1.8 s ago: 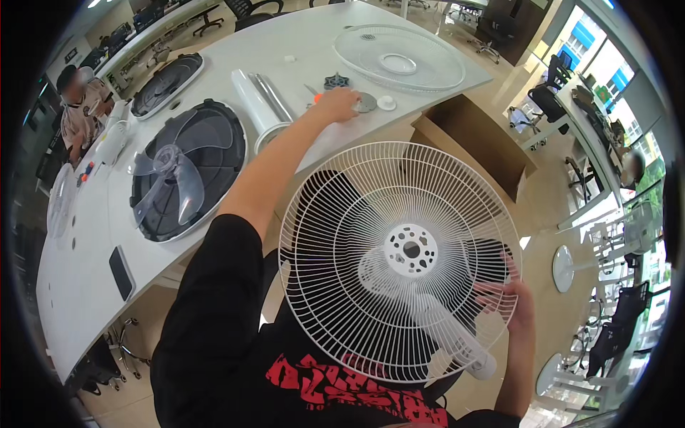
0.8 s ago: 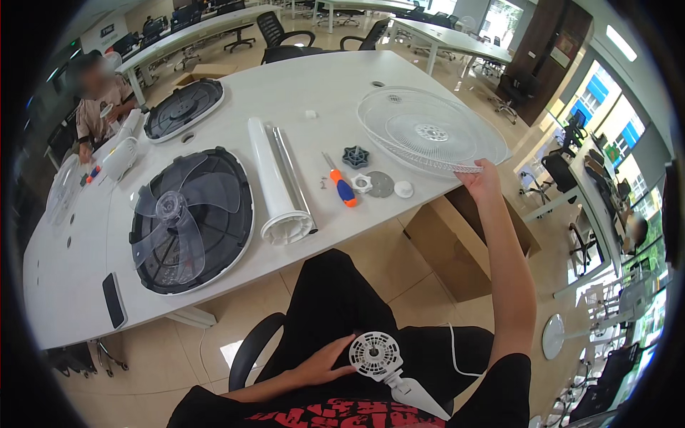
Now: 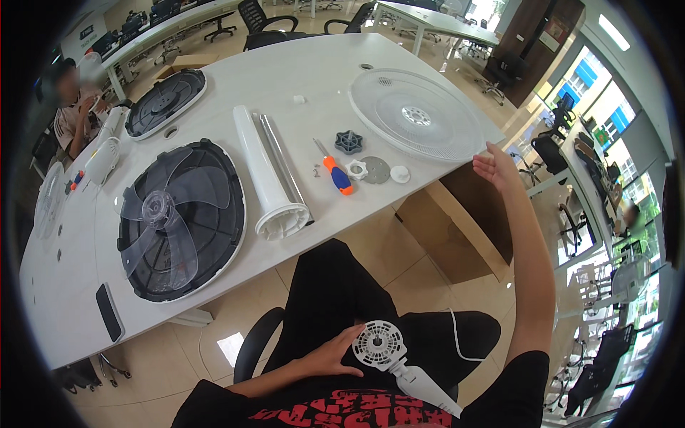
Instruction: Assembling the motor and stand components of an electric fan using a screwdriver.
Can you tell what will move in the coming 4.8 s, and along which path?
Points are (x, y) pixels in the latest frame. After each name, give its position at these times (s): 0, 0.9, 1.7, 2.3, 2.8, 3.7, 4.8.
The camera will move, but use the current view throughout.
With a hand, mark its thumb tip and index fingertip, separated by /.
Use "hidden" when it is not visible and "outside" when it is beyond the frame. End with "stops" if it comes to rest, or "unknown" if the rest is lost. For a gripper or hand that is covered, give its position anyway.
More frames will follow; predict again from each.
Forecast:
white fan motor assembly: (397, 367) (394, 365) (396, 362) (396, 362) (396, 362) (398, 364) (355, 366)
white power cord: (456, 340) (453, 319) (479, 290) (556, 325) (584, 360) (457, 325) (462, 332)
left hand: (363, 375)/(362, 326) (357, 383)/(368, 326) (358, 382)/(363, 322) (358, 380)/(363, 321) (360, 377)/(363, 320) (358, 372)/(360, 312) (306, 385)/(301, 318)
right hand: (487, 140)/(483, 149) (441, 345)/(456, 324) (489, 283)/(485, 276) (598, 314)/(598, 301) unknown

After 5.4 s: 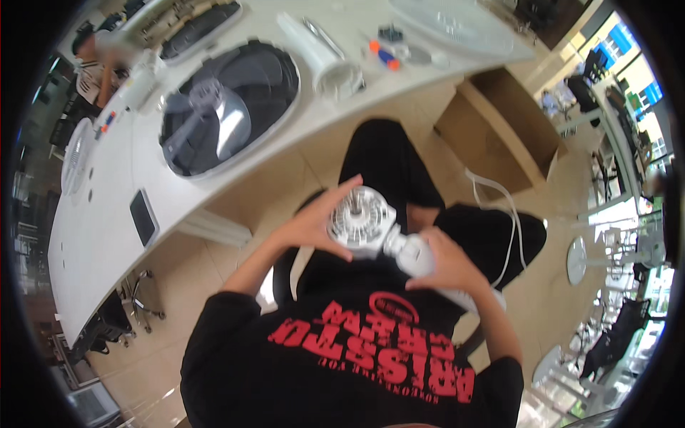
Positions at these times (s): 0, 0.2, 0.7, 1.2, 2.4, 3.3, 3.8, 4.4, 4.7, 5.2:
orange and blue screwdriver: (381, 52) (381, 52) (381, 52) (385, 56) (418, 173) (358, 159) (346, 162) (349, 159) (352, 166) (337, 162)
left hand: (346, 262)/(355, 181) (352, 259)/(357, 181) (354, 272)/(360, 189) (351, 269)/(357, 191) (324, 220)/(351, 194) (327, 213)/(351, 193) unknown
right hand: (408, 286)/(417, 242) (388, 273)/(400, 214) (387, 207)/(388, 168) (381, 82)/(384, 75) (458, 150)/(442, 142) (355, 141)/(349, 132) (337, 152)/(336, 130) (343, 143)/(340, 133) (354, 143)/(342, 134) (330, 148)/(327, 137)

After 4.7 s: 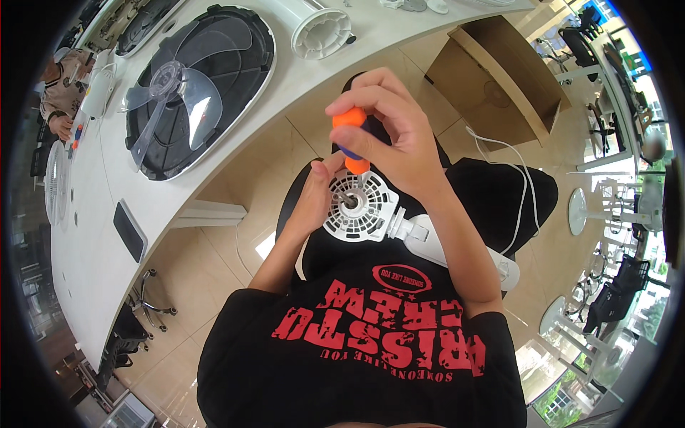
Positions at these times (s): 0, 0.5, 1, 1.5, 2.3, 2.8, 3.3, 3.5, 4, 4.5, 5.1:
orange and blue screwdriver: (352, 147) (333, 146) (350, 150) (350, 149) (347, 145) (353, 140) (354, 147) (353, 132) (364, 150) (366, 147) (362, 141)
left hand: (310, 155)/(362, 157) (334, 165)/(358, 162) (346, 176)/(354, 166) (342, 173)/(353, 158) (342, 171)/(360, 157) (342, 173)/(359, 153) (338, 181)/(358, 161) (343, 170)/(359, 150) (353, 177)/(368, 157) (353, 173)/(366, 155) (339, 176)/(358, 151)
right hand: (352, 117)/(334, 105) (321, 129)/(315, 114) (334, 131)/(323, 122) (325, 142)/(336, 112) (342, 122)/(334, 102) (345, 120)/(341, 96) (345, 127)/(341, 107) (340, 119)/(339, 92) (362, 132)/(359, 105) (368, 128)/(363, 100) (351, 128)/(351, 99)

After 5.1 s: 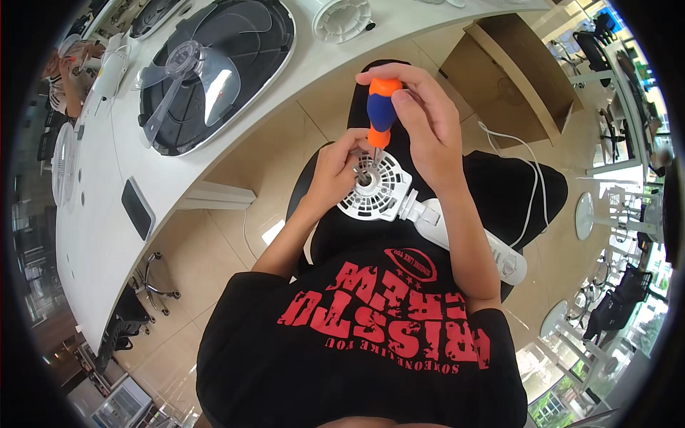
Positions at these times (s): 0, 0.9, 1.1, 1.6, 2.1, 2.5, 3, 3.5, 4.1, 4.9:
orange and blue screwdriver: (381, 118) (383, 125) (384, 123) (387, 126) (377, 120) (394, 111) (386, 119) (392, 119) (417, 97) (427, 125)
left hand: (352, 158)/(373, 135) (354, 158)/(373, 135) (355, 158)/(375, 137) (354, 159)/(374, 137) (353, 161)/(374, 138) (352, 159)/(375, 138) (354, 160)/(373, 137) (354, 159)/(375, 138) (367, 155)/(374, 147) outside
right hand: (371, 105)/(372, 76) (381, 104)/(370, 81) (381, 106)/(373, 86) (378, 108)/(375, 83) (380, 105)/(364, 78) (408, 91)/(387, 62) (397, 98)/(377, 74) (403, 100)/(384, 74) (443, 76)/(428, 46) (445, 98)/(430, 90)

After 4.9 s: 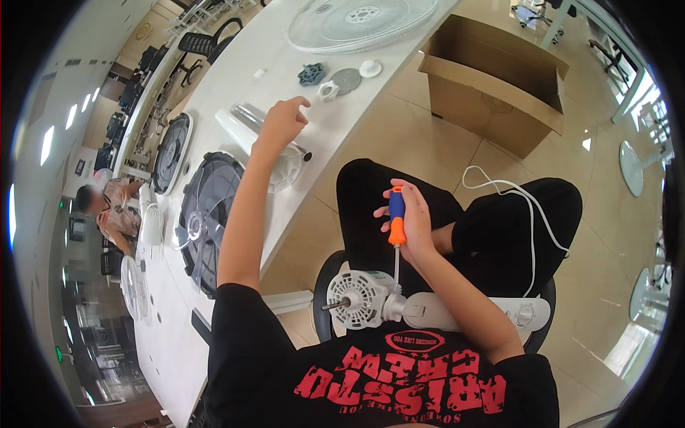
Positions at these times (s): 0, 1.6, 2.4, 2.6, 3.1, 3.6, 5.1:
white fan motor assembly: (395, 307) (401, 295) (404, 281) (404, 285) (391, 305) (390, 306) (400, 304)
orange and blue screwdriver: (397, 218) (476, 302) (483, 288) (481, 290) (400, 280) (351, 280) (328, 294)
left hand: (299, 121)/(308, 106) (373, 316)/(345, 257) (375, 296)/(347, 233) (374, 301)/(347, 234) (369, 325)/(345, 259) (381, 314)/(353, 259) (385, 309)/(362, 266)
right hand: (404, 185)/(390, 181) (466, 328)/(465, 282) (468, 315)/(471, 273) (467, 318)/(465, 276) (424, 275)/(401, 231) (345, 263)/(344, 247) (323, 283)/(309, 272)

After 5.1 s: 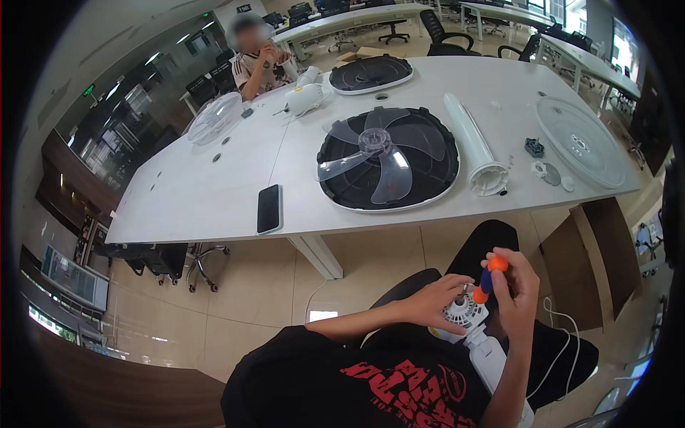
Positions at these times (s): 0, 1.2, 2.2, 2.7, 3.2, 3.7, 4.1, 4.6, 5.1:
right hand: (494, 272)/(492, 257) (478, 280)/(480, 269) (486, 276)/(488, 264) (484, 277)/(484, 264) (492, 274)/(490, 261) (488, 275)/(494, 266) (489, 272)/(494, 262) (499, 277)/(497, 267) (498, 268)/(497, 253)

